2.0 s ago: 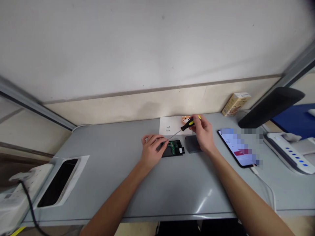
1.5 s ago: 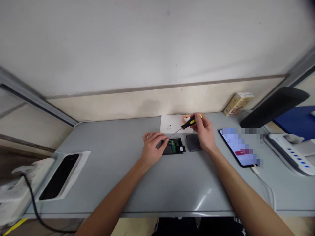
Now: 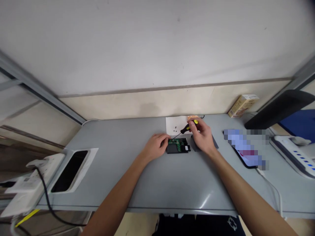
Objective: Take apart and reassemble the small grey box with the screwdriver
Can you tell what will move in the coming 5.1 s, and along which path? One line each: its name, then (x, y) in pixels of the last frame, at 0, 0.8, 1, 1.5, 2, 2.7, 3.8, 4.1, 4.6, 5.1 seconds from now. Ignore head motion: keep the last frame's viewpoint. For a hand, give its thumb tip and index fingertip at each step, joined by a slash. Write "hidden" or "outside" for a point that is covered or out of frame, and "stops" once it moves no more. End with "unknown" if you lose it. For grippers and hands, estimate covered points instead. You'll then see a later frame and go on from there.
black and yellow screwdriver: (188, 128) (179, 128) (178, 127) (182, 129) (182, 128) (182, 126) (181, 128) (183, 126) stops
right hand: (190, 123)/(188, 124) (176, 120)/(180, 122) (175, 116)/(173, 114) (179, 118)/(184, 122) (176, 120)/(182, 124) (190, 114)/(179, 119) (185, 117)/(184, 120) (190, 114)/(182, 118) stops

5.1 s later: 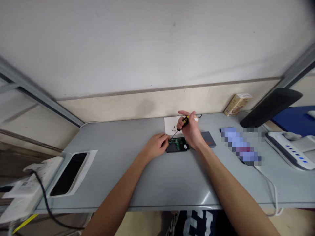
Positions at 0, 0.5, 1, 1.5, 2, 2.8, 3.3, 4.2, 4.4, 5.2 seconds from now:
black and yellow screwdriver: (182, 125) (181, 126) (193, 120) (200, 133) (193, 138) (203, 124) (193, 125) (193, 127) (193, 128) (194, 125)
box base with green circuit board: (177, 145) (177, 146) (177, 146) (176, 145) (176, 145) hidden hidden (182, 141) stops
grey box cover: (205, 140) (205, 140) (205, 140) (199, 140) (190, 144) (184, 145) (181, 142) (181, 136) stops
left hand: (167, 140)/(172, 141) (167, 140)/(171, 141) (168, 142)/(171, 139) (170, 154)/(173, 134) (172, 156)/(173, 133) (177, 155)/(178, 141) (173, 145)/(174, 140) (174, 143)/(172, 134) (173, 143)/(174, 137) (172, 142)/(173, 141)
right hand: (190, 113)/(181, 116) (180, 118)/(180, 115) (188, 120)/(184, 117) (202, 148)/(195, 129) (191, 151)/(186, 138) (210, 111)/(200, 114) (196, 116)/(192, 124) (197, 115)/(195, 125) (197, 115)/(194, 125) (200, 115)/(195, 123)

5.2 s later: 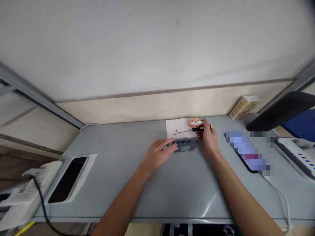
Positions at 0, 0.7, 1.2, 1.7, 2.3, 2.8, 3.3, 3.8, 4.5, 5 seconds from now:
black and yellow screwdriver: (198, 129) (197, 129) (194, 129) (216, 129) (213, 131) (212, 131) (213, 130) (214, 130) (217, 131) (217, 132)
grey box cover: (185, 143) (185, 143) (186, 143) (189, 143) (192, 144) stops
left hand: (175, 148)/(176, 147) (175, 148)/(176, 147) (174, 148)/(177, 148) (180, 146)/(182, 147) (190, 146)/(193, 145) (190, 146)/(196, 141) (190, 146)/(194, 144) (190, 146)/(193, 145) (189, 146)/(195, 144) (190, 146)/(195, 143)
right hand: (205, 119)/(198, 127) (203, 120)/(197, 127) (201, 120)/(194, 128) (226, 116)/(219, 125) (218, 120)/(216, 127) (217, 120)/(216, 127) (218, 120)/(216, 127) (220, 119)/(218, 126) (225, 120)/(223, 127) (224, 121)/(222, 127)

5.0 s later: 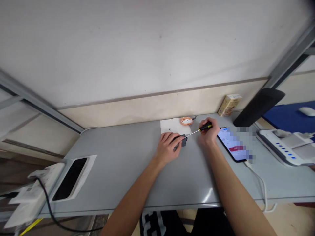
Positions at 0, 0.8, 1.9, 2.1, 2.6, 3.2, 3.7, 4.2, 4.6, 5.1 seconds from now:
black and yellow screwdriver: (204, 128) (191, 124) (195, 122) (196, 122) (196, 122) (203, 125) (192, 129) (189, 131) (189, 131) (185, 129)
grey box cover: (182, 140) (183, 141) (178, 148) (178, 149) (180, 152) (180, 144) (177, 142) (176, 142) (176, 142) (172, 142)
left hand: (180, 141)/(185, 138) (180, 146)/(187, 142) (170, 138)/(170, 137) (170, 139)/(170, 139) (175, 157)/(177, 140) (172, 143)/(173, 142) (167, 136)/(166, 147) (166, 135)/(168, 144) (167, 138)/(172, 141) (162, 135)/(166, 139)
right hand: (209, 117)/(209, 123) (198, 116)/(193, 122) (203, 115)/(196, 121) (204, 114)/(198, 120) (203, 114)/(197, 120) (214, 114)/(205, 122) (201, 119)/(194, 127) (196, 122)/(191, 129) (196, 123)/(191, 129) (189, 122)/(186, 127)

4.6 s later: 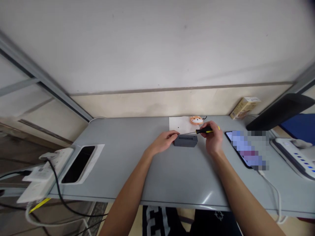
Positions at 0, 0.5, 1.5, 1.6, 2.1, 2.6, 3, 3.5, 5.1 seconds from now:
black and yellow screwdriver: (202, 130) (196, 128) (213, 130) (213, 130) (215, 131) (216, 130) (213, 130) (214, 131) (216, 131)
left hand: (178, 135)/(181, 138) (172, 131)/(175, 135) (186, 141)/(188, 136) (186, 141)/(189, 135) (187, 142)/(190, 136) (186, 141)/(191, 137) (174, 134)/(179, 129) (170, 134)/(173, 128) unknown
right hand: (211, 122)/(204, 129) (202, 121)/(196, 126) (221, 123)/(218, 128) (221, 123)/(218, 128) (222, 124)/(220, 129) (222, 125)/(221, 128) (218, 126)/(217, 128) stops

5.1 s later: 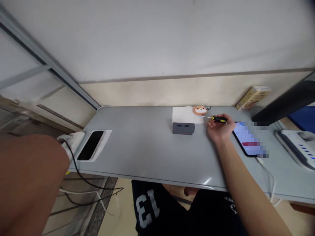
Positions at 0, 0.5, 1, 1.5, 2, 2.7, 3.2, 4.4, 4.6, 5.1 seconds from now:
black and yellow screwdriver: (217, 119) (216, 117) (214, 119) (225, 118) (213, 140) (195, 140) (205, 134) (267, 190) (209, 117) (205, 118)
grey box cover: (184, 128) (184, 128) (184, 128) (182, 125) (183, 128) (184, 129) (186, 127) (201, 128) (198, 125) (194, 116)
right hand: (221, 114)/(220, 117) (222, 112)/(220, 116) (223, 110)/(220, 115) (237, 111)/(230, 116) (218, 133)/(212, 141) (196, 136)/(193, 140) (213, 127)/(205, 133) (235, 147)/(233, 158) (213, 103)/(205, 117) (215, 107)/(205, 117)

